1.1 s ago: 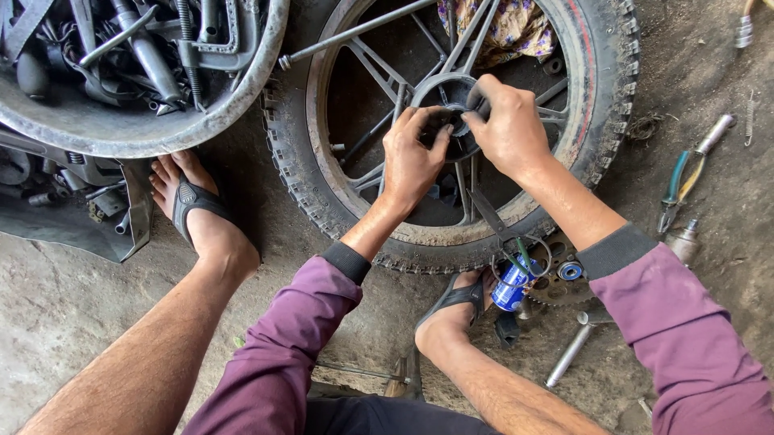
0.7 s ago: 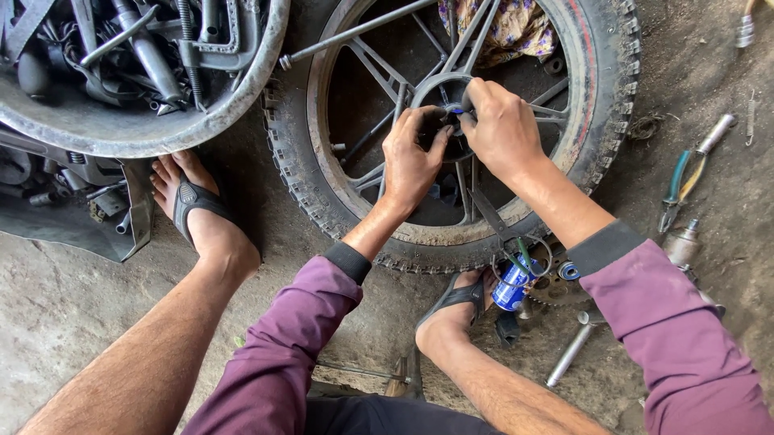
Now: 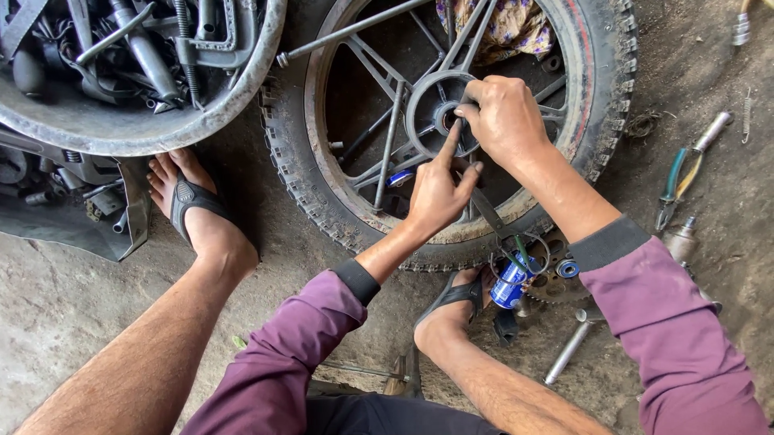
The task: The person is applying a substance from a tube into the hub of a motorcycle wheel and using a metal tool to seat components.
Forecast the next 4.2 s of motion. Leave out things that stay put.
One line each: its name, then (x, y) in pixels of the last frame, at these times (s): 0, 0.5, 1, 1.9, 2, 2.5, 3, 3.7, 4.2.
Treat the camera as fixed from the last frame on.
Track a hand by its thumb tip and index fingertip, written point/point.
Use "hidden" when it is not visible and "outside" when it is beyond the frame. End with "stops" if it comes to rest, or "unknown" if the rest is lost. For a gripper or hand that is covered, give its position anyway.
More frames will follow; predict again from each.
left hand: (479, 166)/(456, 119) (494, 165)/(454, 107) (487, 166)/(459, 109) (480, 167)/(459, 114) (479, 167)/(458, 114) (462, 160)/(450, 113) (455, 127)/(451, 149) (442, 121)/(439, 134) (433, 115)/(436, 132)
right hand: (459, 111)/(470, 102) (451, 104)/(460, 100) (457, 106)/(462, 107) (470, 119)/(470, 115) (469, 116)/(470, 115) (481, 111)/(489, 110) (476, 134)/(457, 128) (467, 139)/(450, 127) (468, 139)/(451, 125)

